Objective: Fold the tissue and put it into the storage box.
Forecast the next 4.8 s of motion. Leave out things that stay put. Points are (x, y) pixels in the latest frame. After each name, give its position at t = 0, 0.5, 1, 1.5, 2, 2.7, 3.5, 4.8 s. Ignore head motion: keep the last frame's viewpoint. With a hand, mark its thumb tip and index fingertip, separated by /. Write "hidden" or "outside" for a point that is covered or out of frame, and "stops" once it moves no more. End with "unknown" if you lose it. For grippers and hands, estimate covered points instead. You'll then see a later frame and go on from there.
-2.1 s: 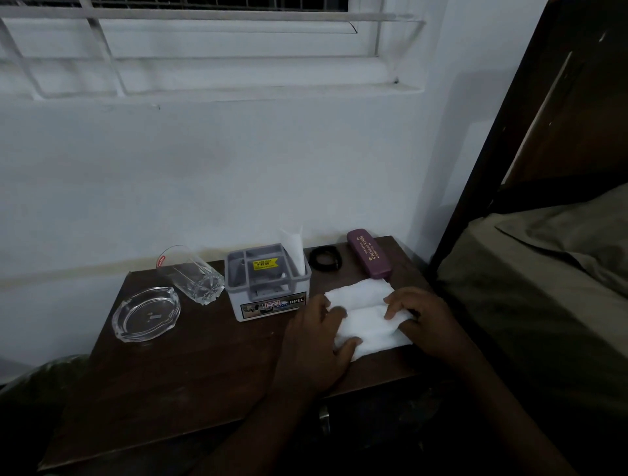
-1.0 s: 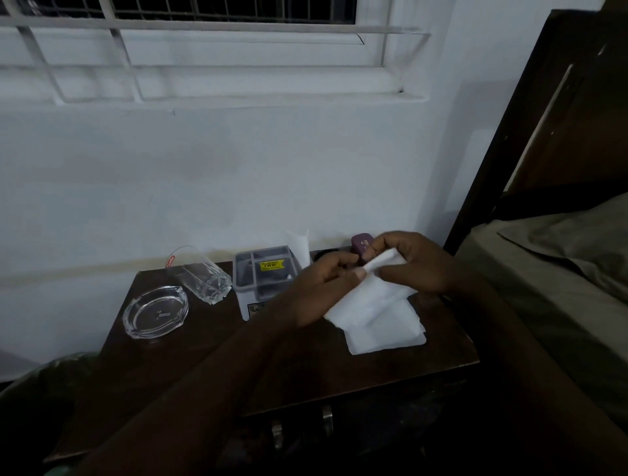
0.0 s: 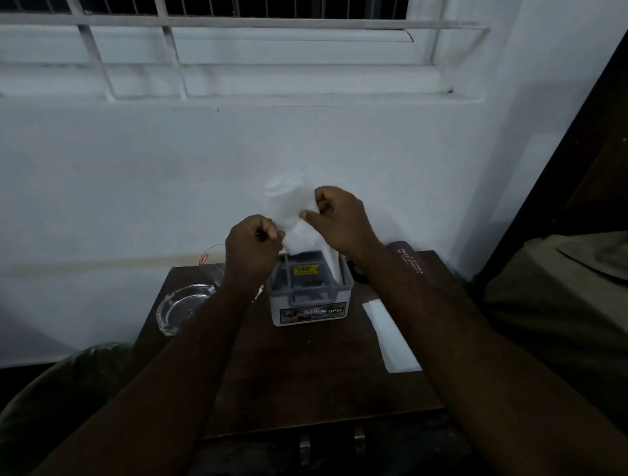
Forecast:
white paper tissue: (292, 214) (299, 220) (304, 230) (305, 231) (306, 239) (307, 244) stops
white paper tissue: (394, 337) (394, 337) (394, 337) (394, 337) (394, 337) (394, 337) (420, 338) (423, 352)
left hand: (275, 240)/(274, 239) (288, 249)/(293, 225) (284, 251)/(293, 239) (291, 252)/(292, 242) (298, 246)/(289, 228) (313, 238)/(307, 229) (395, 355)/(395, 329) (395, 355)/(389, 355)
right hand: (303, 213)/(310, 210) (308, 246)/(315, 231) (313, 256)/(317, 241) (310, 259)/(323, 248) (312, 245)/(315, 229) (352, 223)/(354, 216) (403, 318)/(411, 300) (425, 343)/(424, 317)

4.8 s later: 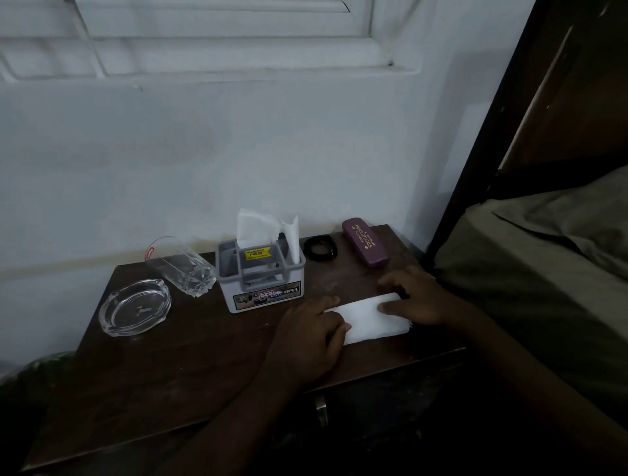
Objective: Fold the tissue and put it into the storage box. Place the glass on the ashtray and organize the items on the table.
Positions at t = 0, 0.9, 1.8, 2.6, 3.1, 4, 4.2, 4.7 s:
white paper tissue: (369, 318) (223, 189) (218, 230) (221, 221) stops
gray plastic storage box: (260, 275) (260, 275) (260, 275) (256, 271) (257, 249) (256, 243) (249, 241) (254, 243)
clear drinking glass with red label: (182, 267) (182, 267) (182, 267) (182, 267) (182, 267) (182, 267) (182, 267) (164, 252)
left hand: (348, 325)/(344, 327) (229, 249)/(227, 219) (261, 276)/(236, 236) (232, 312)/(237, 280) (237, 289)/(235, 239) (238, 273)/(233, 231) (205, 274)/(197, 253) (167, 322)/(91, 291)
right hand: (378, 311)/(377, 287) (237, 184)/(213, 178) (225, 209)/(206, 219) (289, 265)/(284, 246) (281, 269)/(276, 241) (271, 259)/(273, 231) (234, 245)/(237, 230) (139, 272)/(173, 236)

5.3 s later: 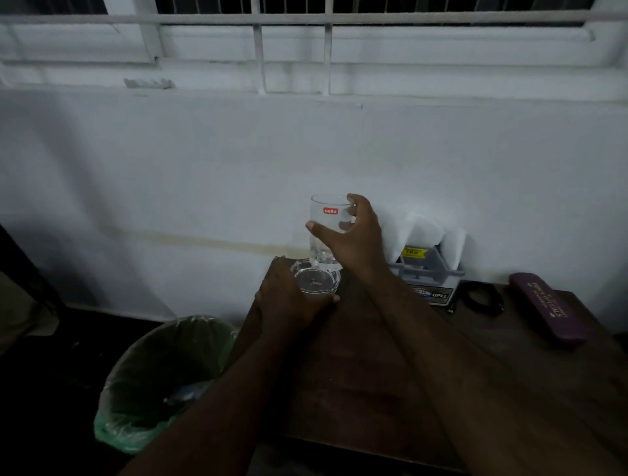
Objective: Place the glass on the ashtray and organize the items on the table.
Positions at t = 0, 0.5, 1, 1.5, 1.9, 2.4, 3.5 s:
gray plastic storage box: (424, 274) (424, 274) (424, 274) (424, 274) (424, 274) (415, 275) (410, 275)
clear drinking glass with red label: (331, 231) (320, 248) stops
left hand: (346, 296)/(305, 264) (345, 284)/(307, 263) (335, 279)/(298, 260) (334, 278)/(303, 264) (395, 295)/(369, 262) (402, 299)/(398, 278) (398, 300)/(390, 275)
right hand: (309, 222)/(347, 194) (300, 249)/(336, 215) (297, 255)/(334, 219) (307, 260)/(347, 221) (434, 295)/(488, 270) (428, 302)/(449, 272) (529, 308)/(539, 292)

